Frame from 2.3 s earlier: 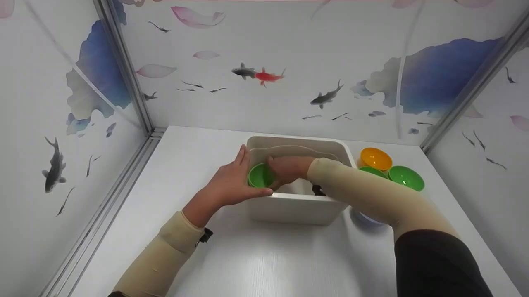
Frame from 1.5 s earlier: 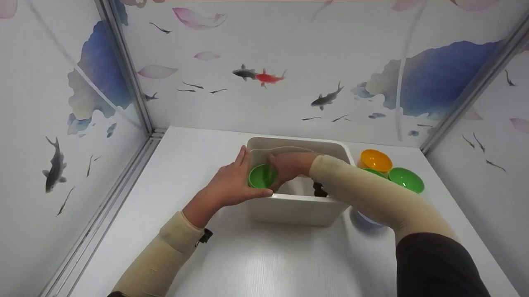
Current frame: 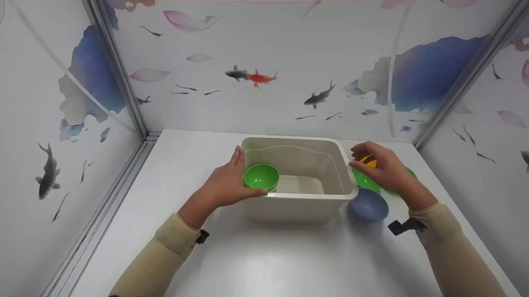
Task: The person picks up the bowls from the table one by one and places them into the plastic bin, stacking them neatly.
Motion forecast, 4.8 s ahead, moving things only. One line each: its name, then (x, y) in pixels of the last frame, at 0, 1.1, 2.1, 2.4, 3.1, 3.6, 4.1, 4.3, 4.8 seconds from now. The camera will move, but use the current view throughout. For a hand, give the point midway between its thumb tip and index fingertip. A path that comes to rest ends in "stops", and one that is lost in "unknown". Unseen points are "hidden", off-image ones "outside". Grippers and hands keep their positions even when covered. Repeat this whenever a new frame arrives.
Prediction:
blue plastic bowl: (369, 206) (369, 206) (369, 206) (368, 205) (368, 204) (368, 204) (369, 201) (370, 200) (373, 195)
right hand: (353, 160) (373, 185) (374, 204) (372, 204) (371, 204) (371, 204) (374, 202) (374, 201) (376, 196)

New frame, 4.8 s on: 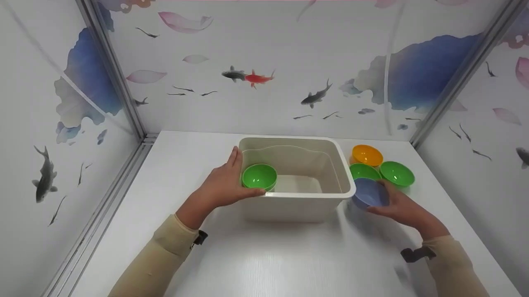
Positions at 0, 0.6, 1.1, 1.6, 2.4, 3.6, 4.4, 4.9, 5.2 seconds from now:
blue plastic bowl: (370, 193) (376, 184) (380, 176) (377, 169) (365, 157) (336, 149) (314, 149) (305, 147) (298, 147)
right hand: (373, 194) (380, 185) (384, 177) (381, 169) (366, 158) (341, 151) (318, 151) (309, 149) (304, 149)

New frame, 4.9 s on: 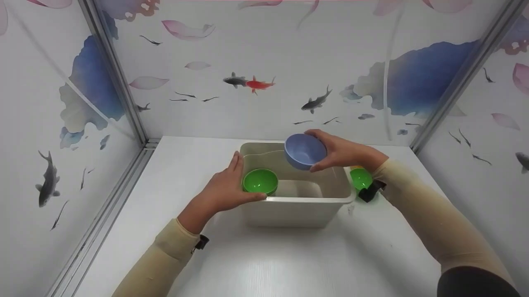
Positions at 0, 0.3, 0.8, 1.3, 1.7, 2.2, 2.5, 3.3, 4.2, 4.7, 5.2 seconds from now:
blue plastic bowl: (305, 152) (299, 151) (286, 153) (275, 156) (266, 161) (264, 162) (262, 163) (261, 174) (258, 177) stops
right hand: (310, 154) (304, 154) (293, 155) (282, 159) (275, 163) (271, 164) (270, 165) (269, 176) (267, 178) stops

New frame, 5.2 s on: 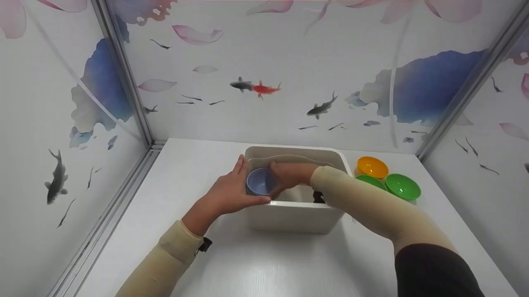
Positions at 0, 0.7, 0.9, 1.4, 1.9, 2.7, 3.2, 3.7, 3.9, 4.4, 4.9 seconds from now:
right hand: (273, 185) (289, 170) (299, 165) (333, 168) (360, 175) (390, 184) (396, 186) (409, 187) stops

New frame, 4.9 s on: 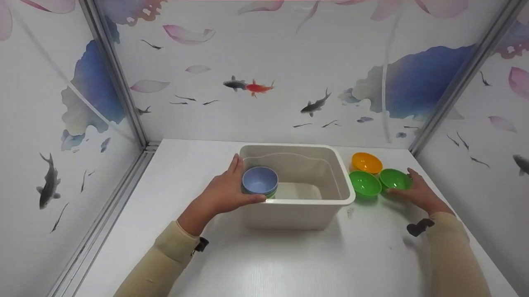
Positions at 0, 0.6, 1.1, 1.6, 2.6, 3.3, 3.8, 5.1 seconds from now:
green plastic bowl: (395, 181) (395, 181) (394, 180) (394, 180) (396, 175) (386, 166) (378, 160) (351, 153)
right hand: (401, 179) (402, 181) (400, 182) (397, 181) (400, 176) (389, 166) (381, 160) (354, 153)

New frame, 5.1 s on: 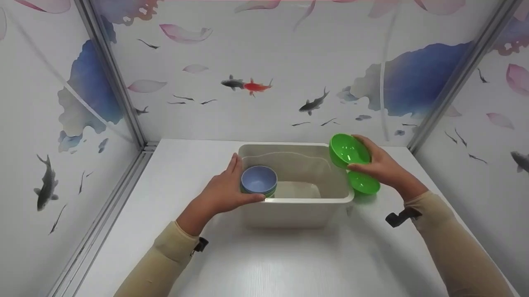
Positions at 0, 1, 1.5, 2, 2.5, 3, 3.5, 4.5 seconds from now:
green plastic bowl: (350, 152) (324, 152) (315, 149) (302, 146) (289, 146) (280, 146) (274, 147) (263, 166)
right hand: (352, 152) (328, 153) (318, 149) (306, 147) (293, 148) (285, 149) (279, 149) (266, 169)

